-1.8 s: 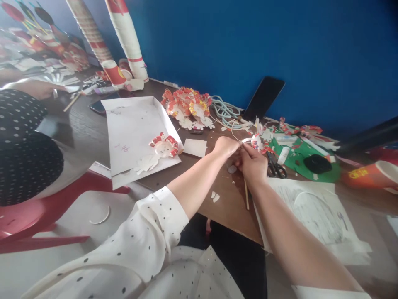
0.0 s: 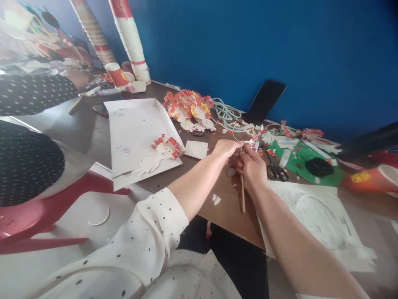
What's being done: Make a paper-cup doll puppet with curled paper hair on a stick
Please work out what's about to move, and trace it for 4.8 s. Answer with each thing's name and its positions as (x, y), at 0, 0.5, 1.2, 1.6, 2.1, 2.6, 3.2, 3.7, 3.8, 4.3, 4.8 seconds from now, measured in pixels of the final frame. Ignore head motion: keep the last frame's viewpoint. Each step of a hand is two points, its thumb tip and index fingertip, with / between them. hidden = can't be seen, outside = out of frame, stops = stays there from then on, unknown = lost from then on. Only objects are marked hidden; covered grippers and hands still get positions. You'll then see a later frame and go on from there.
right hand: (238, 152)/(238, 142) (240, 151)/(240, 144) (242, 151)/(243, 142) (239, 153)/(240, 143) (239, 152)/(240, 142) (244, 151)/(244, 141) (241, 151)/(238, 144) (238, 152)/(239, 148) (238, 152)/(240, 148) (239, 153)/(243, 148) (242, 154)/(245, 148)

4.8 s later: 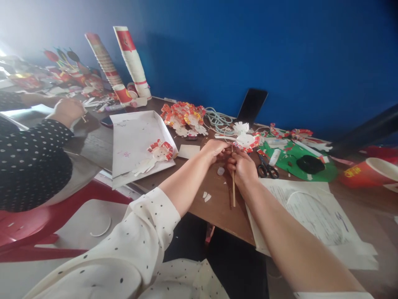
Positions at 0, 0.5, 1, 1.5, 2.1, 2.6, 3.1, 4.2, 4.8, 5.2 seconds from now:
thin wooden stick: (233, 177) (233, 176) (233, 175) (234, 176) (235, 177) (236, 178) (242, 177) (248, 178) (239, 172) (238, 173)
red and white paper doll cutout with strip: (245, 140) (245, 136) (245, 133) (244, 138) (242, 141) (241, 142) (248, 140) hidden (249, 147) (250, 146)

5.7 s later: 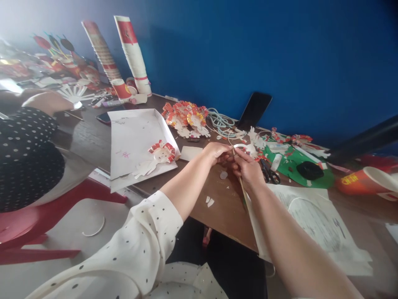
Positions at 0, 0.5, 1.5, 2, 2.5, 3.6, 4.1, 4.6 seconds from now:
right hand: (232, 156)/(233, 147) (234, 157)/(233, 147) (234, 155)/(234, 147) (234, 155)/(235, 147) (232, 157)/(231, 150) (234, 159)/(230, 156) unknown

